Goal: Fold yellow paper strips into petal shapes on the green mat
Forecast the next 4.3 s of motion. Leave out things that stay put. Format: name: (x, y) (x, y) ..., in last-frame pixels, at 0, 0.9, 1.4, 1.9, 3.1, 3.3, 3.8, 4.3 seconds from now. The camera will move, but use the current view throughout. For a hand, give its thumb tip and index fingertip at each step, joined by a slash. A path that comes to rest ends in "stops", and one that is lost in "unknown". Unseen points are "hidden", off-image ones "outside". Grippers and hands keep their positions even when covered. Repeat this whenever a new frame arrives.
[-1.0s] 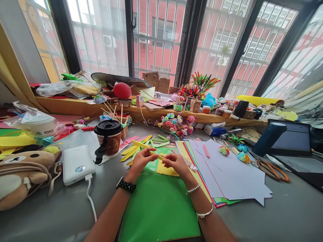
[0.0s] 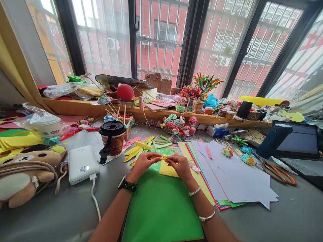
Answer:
left hand: (162, 159)/(162, 157) (162, 160)/(163, 160) (158, 157)/(158, 158) (161, 159)/(161, 160) (159, 157)/(158, 157) (158, 156)/(158, 157) (160, 156)/(154, 152) (161, 158)/(159, 152)

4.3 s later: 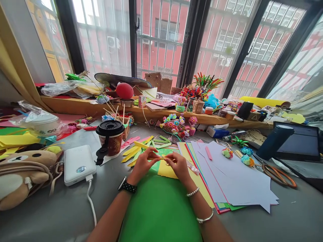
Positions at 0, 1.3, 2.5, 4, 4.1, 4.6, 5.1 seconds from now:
narrow folded yellow paper strip: (161, 157) (162, 159) (159, 153) (140, 146) (139, 147) hidden hidden
small metal scissors: (168, 165) (168, 165) hidden (165, 158) (165, 158) (168, 158) (174, 155)
left hand: (160, 159)/(158, 153) (161, 162)/(160, 158) (163, 157)/(163, 160) (142, 149)/(141, 145) (141, 149)/(138, 143) (163, 165)/(166, 162) (166, 172)/(167, 162)
right hand: (165, 158)/(165, 159) (167, 158)/(165, 158) (166, 157)/(164, 160) (167, 164)/(167, 157) (167, 164)/(166, 157) (171, 161)/(169, 159) (177, 160)/(176, 158)

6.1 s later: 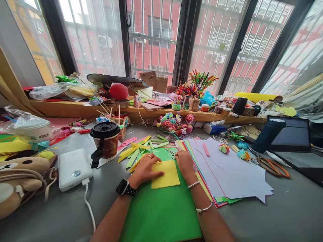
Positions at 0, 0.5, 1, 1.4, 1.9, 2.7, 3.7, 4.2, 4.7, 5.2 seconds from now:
yellow paper square: (165, 174) (164, 174) (161, 165) (162, 166) (158, 156) (160, 166) (163, 173) (162, 154) (156, 149) (158, 153)
small metal scissors: (173, 154) (174, 154) (175, 156) (175, 157) (177, 149) (176, 145) (172, 148) (179, 145) (170, 152) hidden
left hand: (164, 173)/(161, 163) (164, 177)/(161, 162) (163, 173)/(162, 160) (163, 172)/(162, 160) (156, 152)/(158, 151) (160, 155)/(163, 162) (160, 165)/(161, 165) (161, 157)/(160, 158) (155, 152)/(154, 153) (158, 154)/(157, 155)
right hand: (177, 155)/(176, 156) (177, 156)/(177, 155) (177, 160)/(179, 157) (180, 161)/(179, 157) (178, 153)/(176, 154) (172, 150)/(170, 148) (169, 154)/(169, 156) (175, 146)/(172, 151) (169, 155)/(174, 163) (170, 156)/(177, 162)

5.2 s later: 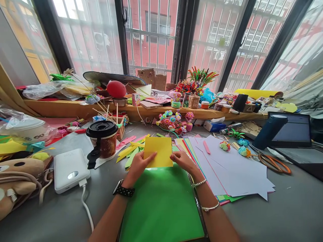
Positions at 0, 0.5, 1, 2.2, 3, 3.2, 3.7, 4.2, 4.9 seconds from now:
yellow paper square: (158, 152) (158, 152) (158, 151) (156, 150) (150, 145) (149, 145) stops
left hand: (157, 154)/(156, 154) (158, 154)/(156, 155) (158, 154)/(157, 154) (155, 152)/(154, 152) (150, 149)/(149, 147) (148, 148)/(148, 146) stops
right hand: (170, 155)/(178, 162) (170, 154)/(176, 163) (169, 154)/(178, 160) (165, 158)/(171, 167) (166, 161)/(169, 169) (165, 165)/(170, 171) (170, 164)/(169, 174) (169, 163)/(168, 174) (168, 163)/(168, 174)

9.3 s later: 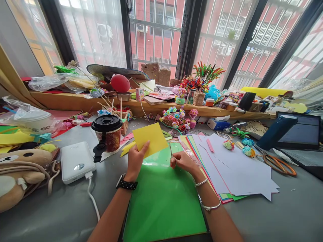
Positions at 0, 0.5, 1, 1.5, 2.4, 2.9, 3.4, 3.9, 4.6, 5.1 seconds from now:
yellow paper square: (150, 140) (150, 140) (150, 140) (155, 140) (171, 158) (171, 158) (168, 149) (168, 148) (160, 146) (172, 160)
small metal scissors: (172, 155) (171, 156) (172, 155) (177, 150) hidden hidden hidden hidden hidden hidden
left hand: (150, 142)/(149, 142) (150, 143)/(149, 141) (149, 142)/(148, 141) (153, 145)/(154, 141) (166, 151)/(175, 156) (172, 157)/(171, 158) (160, 148)/(161, 149) (164, 152)/(164, 152) (161, 147)/(163, 147) (171, 159)/(172, 162)
right hand: (168, 159)/(171, 167) (166, 162)/(173, 168) (167, 157)/(174, 166) (177, 154)/(177, 155) (172, 147)/(169, 148) (172, 147)/(170, 147) (182, 143)/(173, 145) (177, 147)/(173, 141) (172, 155)/(166, 145) (171, 150)/(169, 149)

